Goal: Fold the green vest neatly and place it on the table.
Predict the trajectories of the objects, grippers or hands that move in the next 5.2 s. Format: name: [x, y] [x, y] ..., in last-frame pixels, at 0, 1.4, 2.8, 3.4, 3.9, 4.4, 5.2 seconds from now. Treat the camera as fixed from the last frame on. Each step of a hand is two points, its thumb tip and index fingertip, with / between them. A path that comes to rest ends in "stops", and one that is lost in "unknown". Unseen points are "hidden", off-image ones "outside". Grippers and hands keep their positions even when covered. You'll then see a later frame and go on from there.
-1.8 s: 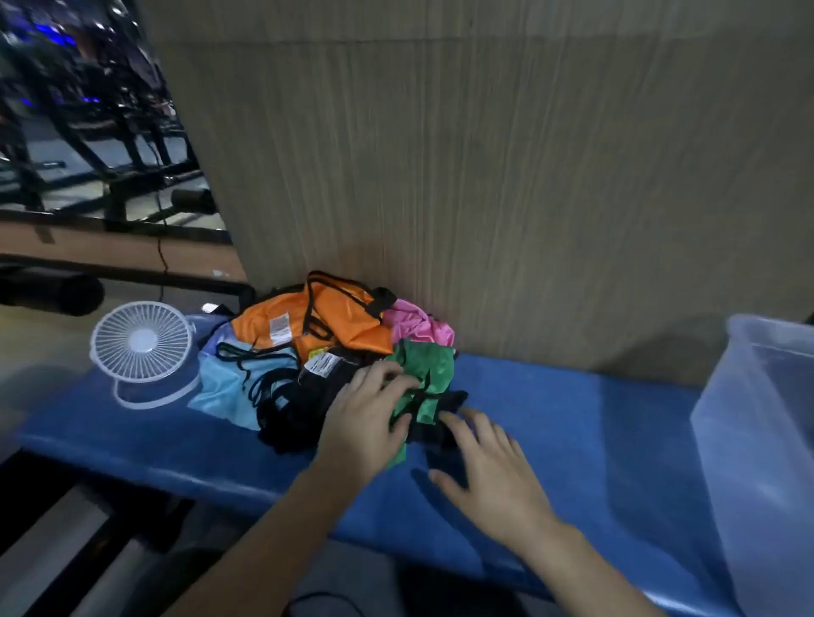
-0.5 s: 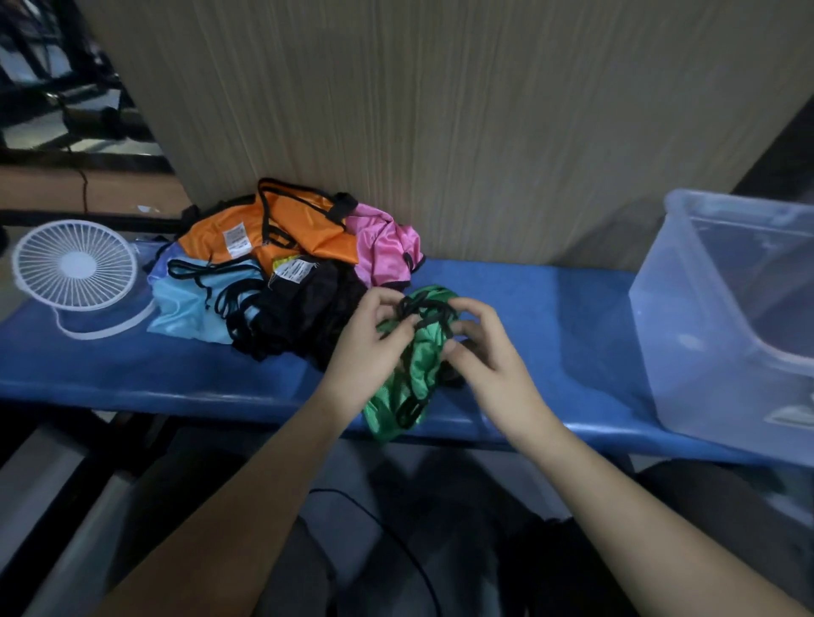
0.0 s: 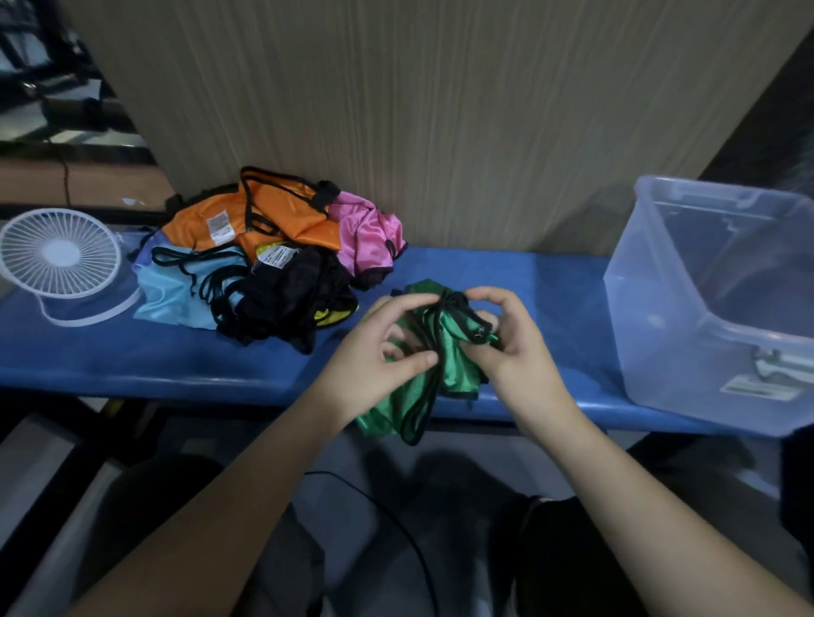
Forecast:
green vest with black trim: [430, 356] [419, 349] [411, 379] [417, 422] [443, 481] hidden [421, 363]
left hand: [435, 355]/[441, 297] [345, 329]/[341, 289] [412, 297]/[417, 287] [309, 152]/[322, 134] [339, 184]/[385, 149] unknown
right hand: [466, 345]/[464, 302] [511, 278]/[520, 255] [441, 303]/[441, 306] [639, 171]/[650, 165] [627, 188]/[623, 120] unknown

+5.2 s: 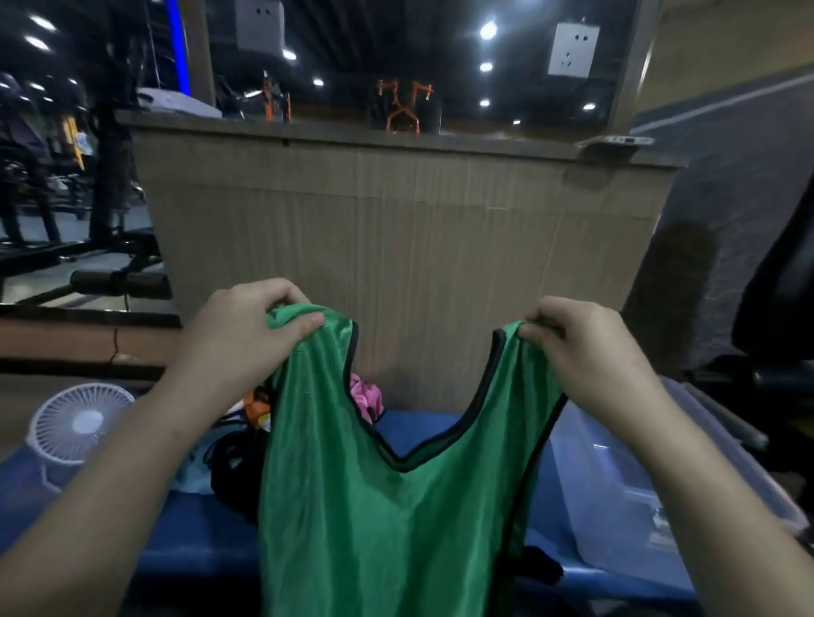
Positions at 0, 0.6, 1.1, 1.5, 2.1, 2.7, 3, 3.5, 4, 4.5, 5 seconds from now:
green vest with black trim: [397, 522] [393, 522] [395, 543] [401, 549] [402, 534] [402, 537] [384, 545] [362, 531] [360, 528] [370, 535] [384, 549]
left hand: [323, 311]/[309, 324] [306, 349]/[296, 347] [325, 350]/[308, 352] [360, 362]/[356, 366] [413, 389]/[416, 386] [392, 407]/[420, 382] [351, 385]/[388, 399] [342, 369]/[396, 371] [319, 364]/[370, 369] [316, 372]/[363, 375] [311, 390]/[357, 392]
right hand: [520, 324]/[533, 343] [538, 327]/[523, 327] [526, 346]/[505, 353] [492, 363]/[474, 367] [424, 388]/[417, 366] [423, 393]/[419, 366] [427, 432]/[427, 426] [390, 533]/[390, 463] [399, 522]/[403, 489] [420, 510]/[439, 478] [430, 518]/[468, 495]

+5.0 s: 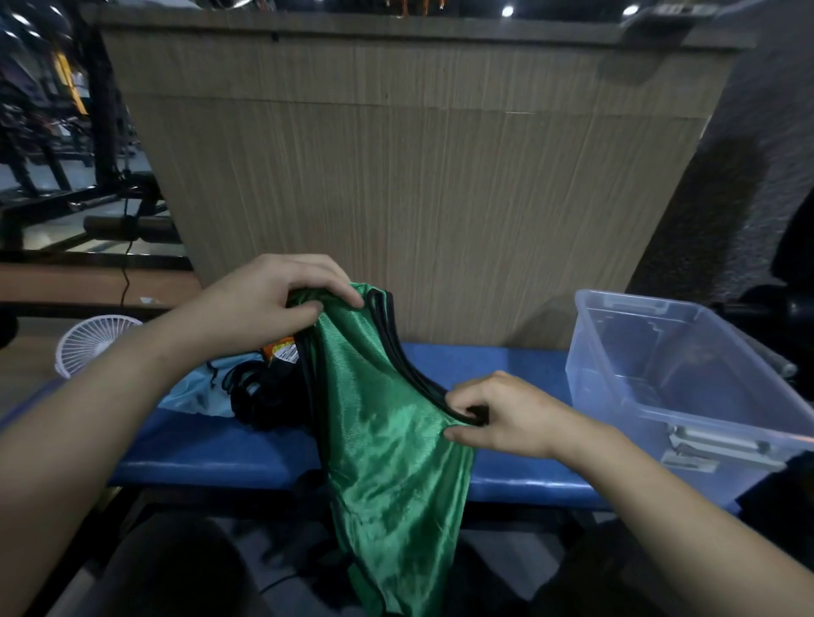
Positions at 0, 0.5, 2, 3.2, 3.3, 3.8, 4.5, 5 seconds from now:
green vest with black trim: [394, 458] [395, 467] [408, 423] [418, 263] [419, 266] [419, 316] [430, 343] [474, 342]
left hand: [315, 307]/[362, 307] [311, 313]/[354, 315] [311, 221]/[336, 209] [368, 110]/[395, 102] [372, 118]/[397, 111] [379, 172]/[404, 165] [392, 197]/[418, 195] [445, 193]/[468, 194]
right hand: [441, 432]/[480, 411] [447, 436]/[456, 419] [488, 334]/[496, 335] [474, 211]/[475, 214] [471, 216]/[474, 219] [473, 262]/[474, 257] [477, 283]/[483, 280] [524, 276]/[527, 275]

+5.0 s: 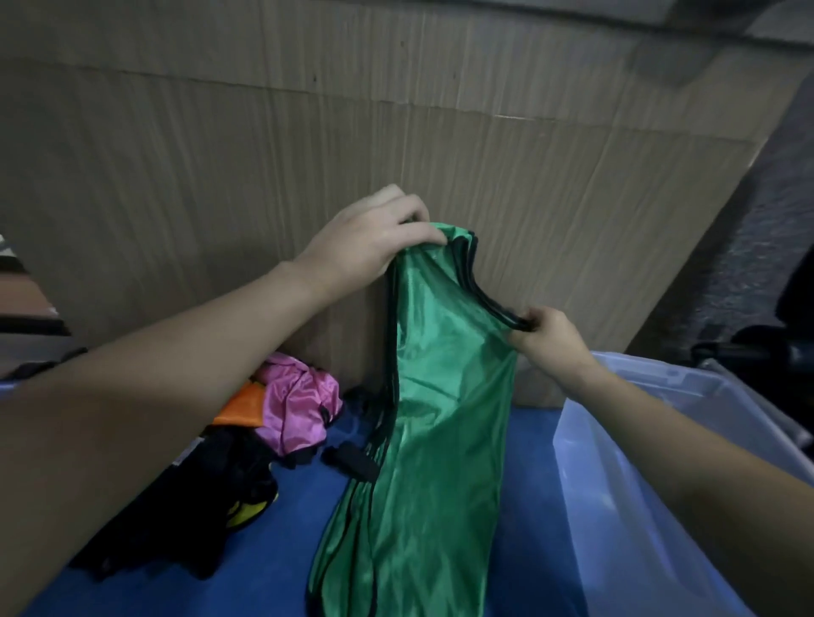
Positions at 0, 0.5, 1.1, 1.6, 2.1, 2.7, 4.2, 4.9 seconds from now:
green vest with black trim: [439, 439] [437, 427] [417, 520] [423, 552] [414, 541] [412, 544] [402, 556] [409, 549]
left hand: [402, 230]/[434, 231] [406, 251]/[433, 242] [384, 356]/[419, 331] [388, 590]/[421, 585] outside outside outside [411, 458]/[404, 423]
right hand: [508, 334]/[512, 336] [494, 343]/[496, 339] [488, 406]/[496, 402] [494, 482]/[485, 476] [485, 534]/[479, 514] [478, 543]/[476, 522] [464, 570]/[466, 551] [469, 466]/[484, 447]

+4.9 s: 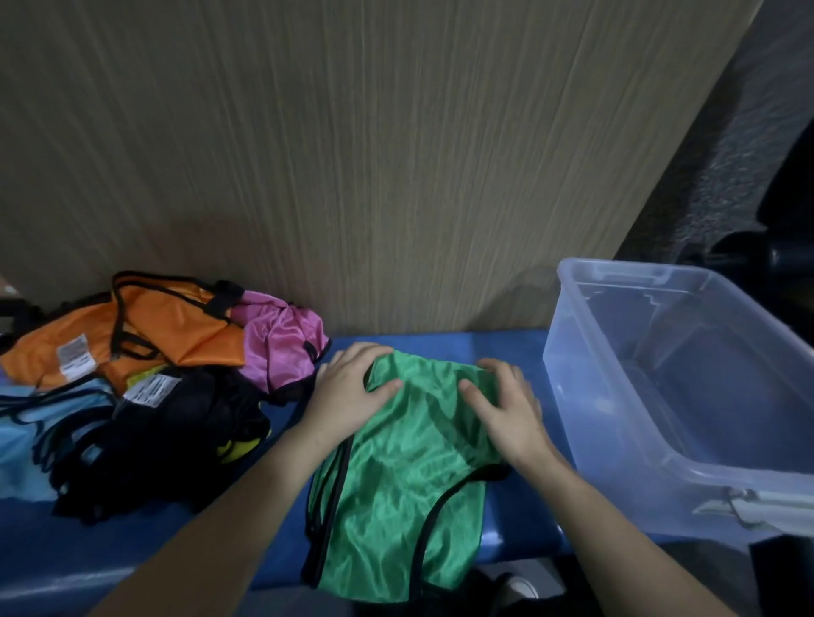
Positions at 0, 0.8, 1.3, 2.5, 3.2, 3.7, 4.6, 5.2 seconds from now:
green vest with black trim: [410, 464] [402, 473] [396, 458] [402, 452] [405, 479] [403, 485] [384, 453] [384, 454]
left hand: [404, 379]/[393, 349] [367, 402]/[358, 380] [341, 369]/[340, 342] [335, 419]/[332, 396] [347, 538]/[336, 521] [374, 490]/[370, 470] [361, 476]/[366, 426] [354, 458]/[360, 416]
right hand: [463, 380]/[477, 363] [454, 392]/[455, 384] [447, 363]/[454, 357] [473, 409]/[465, 398] [496, 515]/[480, 506] [448, 490]/[435, 454] [415, 474]/[401, 422] [413, 458]/[405, 410]

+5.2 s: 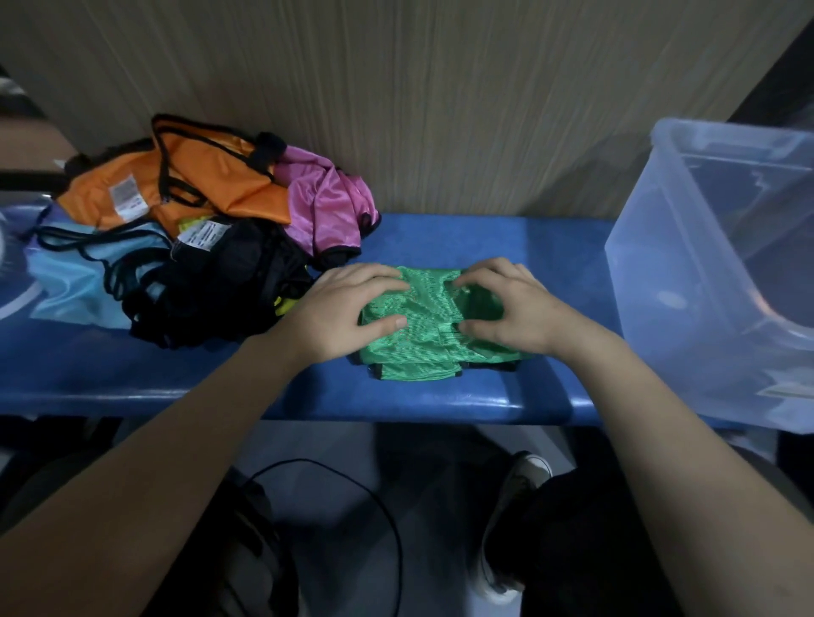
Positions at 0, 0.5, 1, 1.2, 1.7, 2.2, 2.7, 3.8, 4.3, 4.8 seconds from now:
green vest with black trim: [430, 321] [437, 319] [430, 330] [432, 335] [430, 307] [433, 322] [436, 346] [422, 347] [422, 356] [424, 343]
left hand: [402, 318]/[406, 284] [396, 292]/[387, 254] [383, 308]/[375, 279] [377, 304]/[371, 285] [377, 272]/[378, 246] [358, 311]/[371, 294] [382, 368]/[380, 353] [395, 351]/[400, 304] [404, 304]/[382, 325] [435, 302]/[432, 284]
right hand: [459, 326]/[453, 282] [470, 302]/[476, 258] [472, 313]/[483, 274] [477, 306]/[483, 282] [494, 286]/[485, 261] [513, 318]/[495, 300] [515, 363]/[498, 343] [447, 350]/[450, 296] [486, 314]/[520, 300] [457, 307]/[476, 257]

